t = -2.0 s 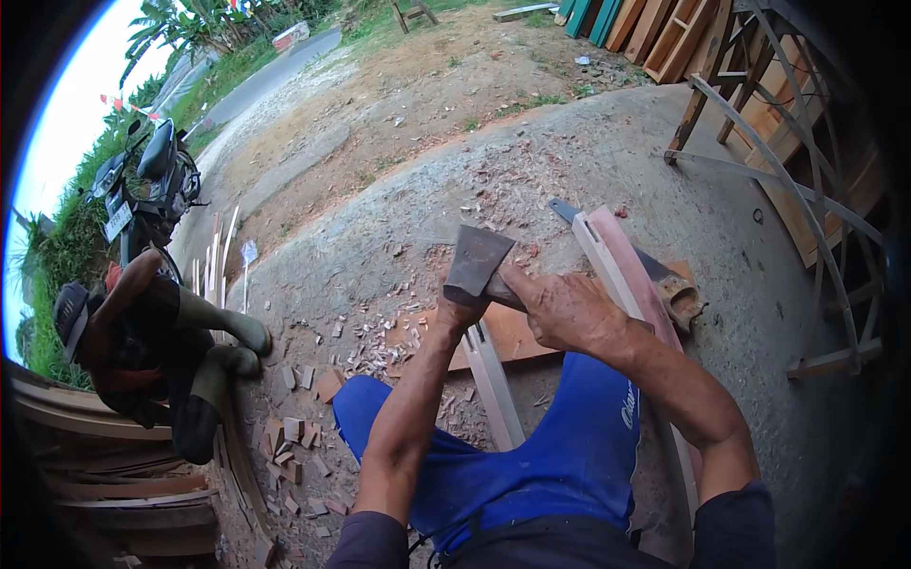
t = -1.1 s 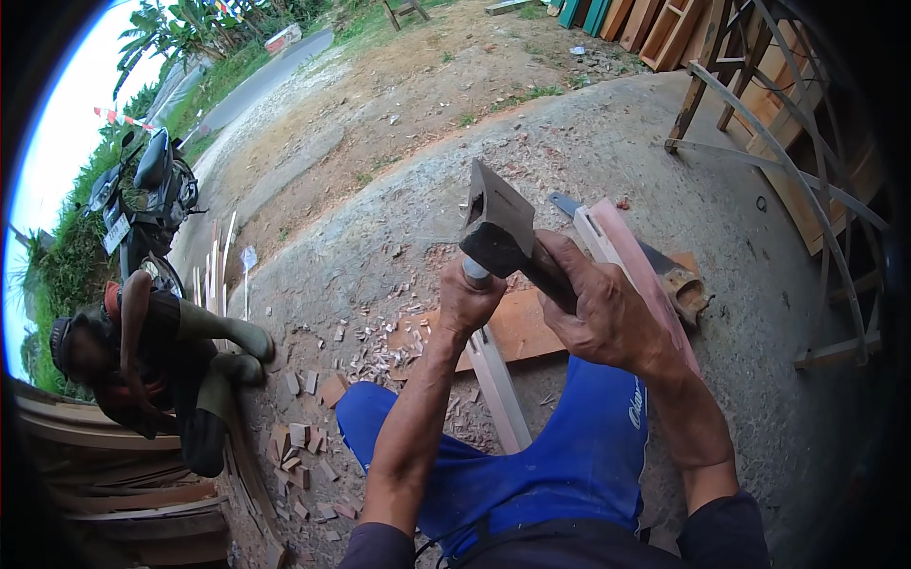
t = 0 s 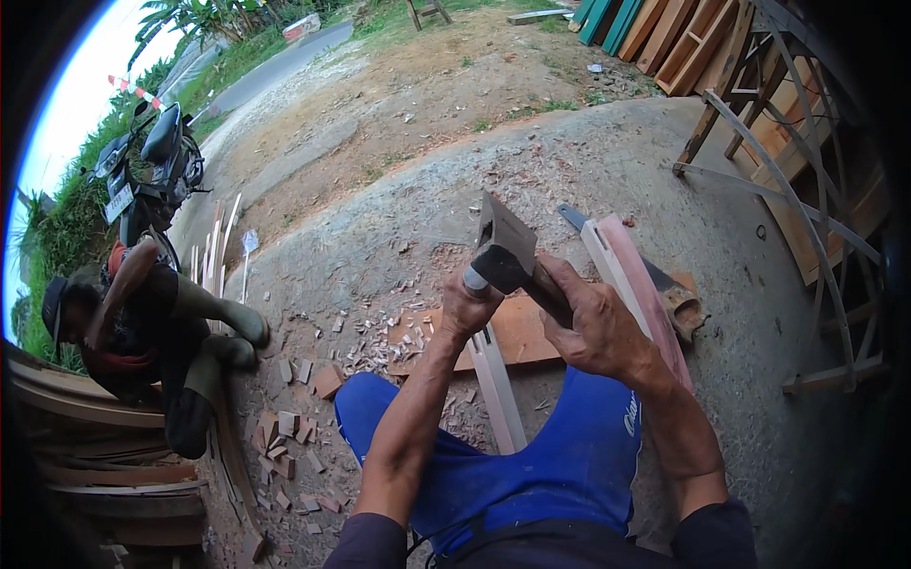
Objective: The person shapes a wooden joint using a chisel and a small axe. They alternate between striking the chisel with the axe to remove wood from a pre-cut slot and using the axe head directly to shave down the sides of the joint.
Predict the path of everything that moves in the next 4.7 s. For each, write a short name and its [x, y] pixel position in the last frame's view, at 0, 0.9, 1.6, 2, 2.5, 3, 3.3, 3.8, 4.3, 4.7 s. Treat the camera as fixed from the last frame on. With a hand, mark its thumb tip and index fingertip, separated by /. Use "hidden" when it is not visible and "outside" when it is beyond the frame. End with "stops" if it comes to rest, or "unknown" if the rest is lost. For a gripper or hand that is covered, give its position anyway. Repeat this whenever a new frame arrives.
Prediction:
small axe with wooden handle: [524, 267] [486, 275] [562, 340] [526, 301] [501, 295] [492, 307] [540, 325] [523, 351] [518, 363] [541, 330]
narrow chisel with round handle: [474, 287] [469, 331] [457, 298] [463, 295] [455, 304] [479, 341] [370, 289] [396, 450] [419, 491] [419, 491]
left hand: [504, 287]/[505, 267] [503, 286]/[498, 267] [482, 294]/[470, 294] [483, 295]/[476, 291] [491, 300]/[489, 285] [498, 323]/[494, 307] [406, 264]/[392, 276] [404, 426]/[397, 425] [446, 455]/[441, 455] [451, 460]/[448, 459]
right hand: [551, 319]/[540, 259] [539, 319]/[512, 275] [546, 360]/[551, 329] [542, 337]/[542, 288] [533, 334]/[517, 292] [521, 342]/[514, 309] [522, 339]/[544, 310] [513, 320]/[522, 292] [515, 334]/[512, 310] [539, 324]/[544, 310]

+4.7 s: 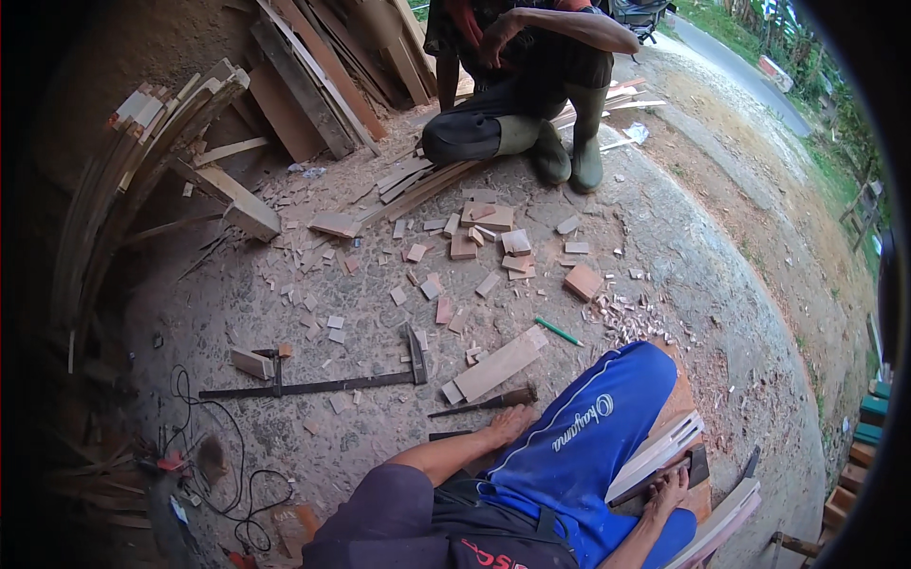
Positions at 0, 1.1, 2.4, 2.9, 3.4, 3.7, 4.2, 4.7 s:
wide flat chisel: [455, 435] [455, 435] [660, 414] [689, 456] [662, 447] [663, 444] [675, 439] [677, 430]
short wooden piece with tenon ends: [495, 366] [486, 354] [720, 279] [602, 390] [593, 394] stops
left hand: [531, 423]/[528, 418] [496, 345]/[497, 325] [718, 323]/[712, 229] [608, 413]/[608, 377] [596, 409]/[599, 380] stops
right hand: [677, 468]/[684, 466] [614, 433]/[612, 430] [638, 447]/[658, 431] [634, 485]/[640, 478] [621, 479]/[621, 472] [615, 481]/[634, 470] [622, 484]/[641, 463] [625, 483]/[641, 461]

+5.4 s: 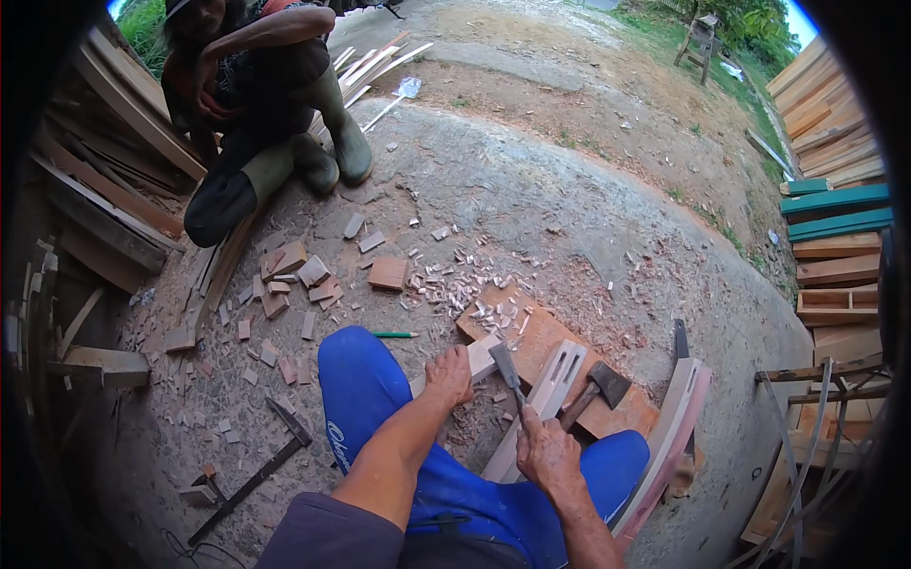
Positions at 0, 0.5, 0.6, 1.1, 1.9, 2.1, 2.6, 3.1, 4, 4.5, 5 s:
wide flat chisel: [518, 394] [519, 395] [524, 401] [521, 397] [520, 392] [515, 384] [506, 376] [528, 387] [524, 407] stops
left hand: [465, 384]/[458, 351] [466, 383]/[458, 350] [465, 386]/[458, 354] [464, 379]/[457, 351] [463, 382]/[457, 351] [464, 378]/[456, 349] [459, 380]/[454, 351] [467, 375]/[453, 341] [463, 376]/[455, 346] [469, 364]/[457, 341] [470, 381]/[460, 350]
right hand: [522, 432]/[529, 402] [526, 436]/[531, 408] [529, 445]/[535, 417] [525, 434]/[529, 408] [526, 431]/[530, 404] [523, 423]/[526, 394] [511, 413]/[516, 395] [520, 431]/[545, 408] [518, 462]/[534, 434] [514, 460]/[529, 430] [524, 453]/[534, 423]

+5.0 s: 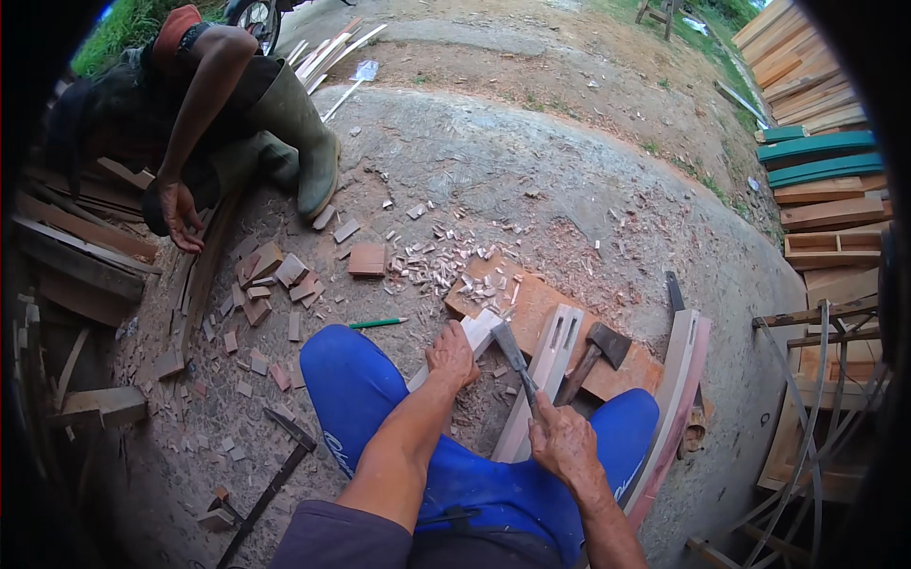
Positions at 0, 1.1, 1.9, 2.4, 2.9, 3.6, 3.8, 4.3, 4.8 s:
wide flat chisel: [525, 376] [529, 371] [525, 371] [509, 354] [509, 352] [557, 342] [552, 342] [558, 341] [554, 359]
short wooden piece with tenon ends: [460, 349] [456, 345] [456, 346] [451, 347] [451, 348] [445, 323] [445, 350] [465, 351] [456, 346]
left hand: [466, 359]/[452, 329] [463, 361]/[450, 325] [463, 363]/[451, 324] [463, 358]/[449, 318] [464, 361]/[451, 326] [442, 309]/[438, 309] [453, 351]/[431, 343] [461, 371]/[457, 332] [475, 353]/[446, 331]
right hand: [534, 427]/[540, 394] [539, 416]/[545, 389] [541, 414]/[545, 387] [529, 393]/[533, 366] [525, 389]/[527, 363] [557, 386]/[567, 364] [552, 386]/[561, 367] [546, 391]/[560, 369] [547, 413]/[568, 383]

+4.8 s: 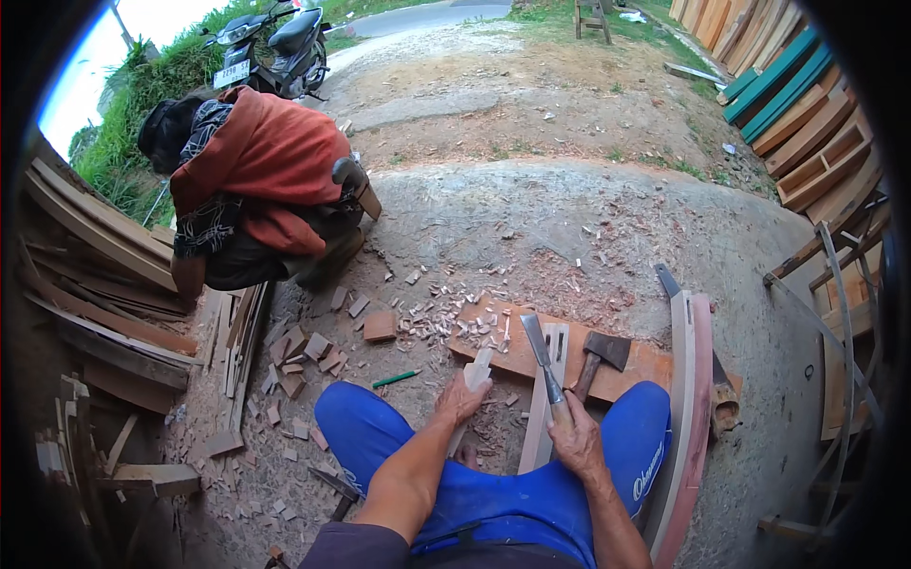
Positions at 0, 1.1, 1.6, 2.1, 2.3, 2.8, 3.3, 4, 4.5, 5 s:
wide flat chisel: [548, 373] [519, 392] [526, 386] [519, 390] [519, 387] [525, 386] [521, 387] [522, 383] [525, 382] [504, 368]
right hand: [552, 424]/[568, 392] [538, 437]/[542, 410] [546, 438]/[548, 407] [537, 436]/[540, 410] [541, 430]/[540, 404] [550, 423]/[549, 398] [544, 431]/[544, 406] [544, 417]/[544, 395] [546, 415]/[543, 391] [528, 396]/[522, 373]

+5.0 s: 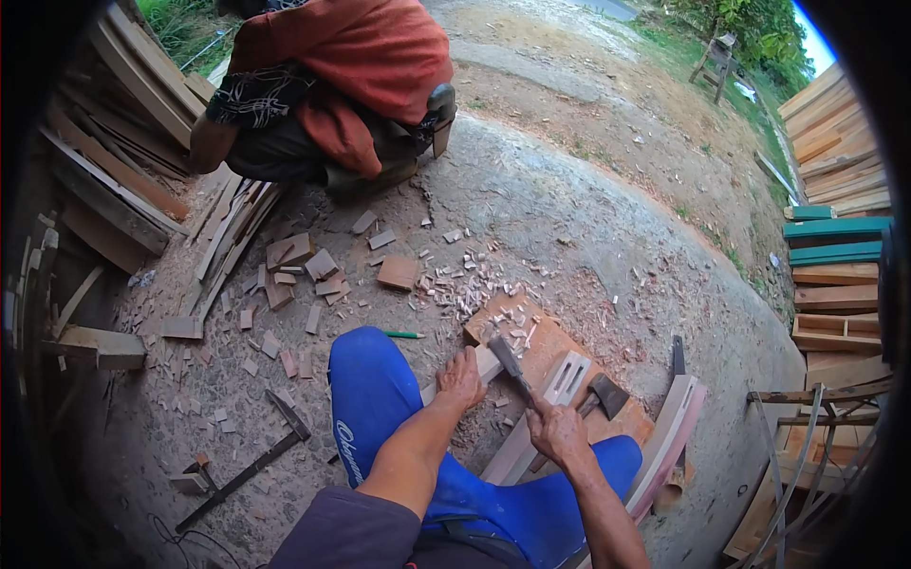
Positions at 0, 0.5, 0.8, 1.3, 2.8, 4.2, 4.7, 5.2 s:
wide flat chisel: [521, 380] [535, 394] [529, 391] [521, 382] [533, 405] [529, 409] [521, 396] [530, 406]
right hand: [534, 417]/[535, 391] [543, 424]/[546, 401] [542, 425]/[546, 404] [538, 421]/[540, 403] [523, 458]/[546, 427] [531, 456]/[542, 431] [518, 438]/[532, 413] [535, 449]/[543, 425]

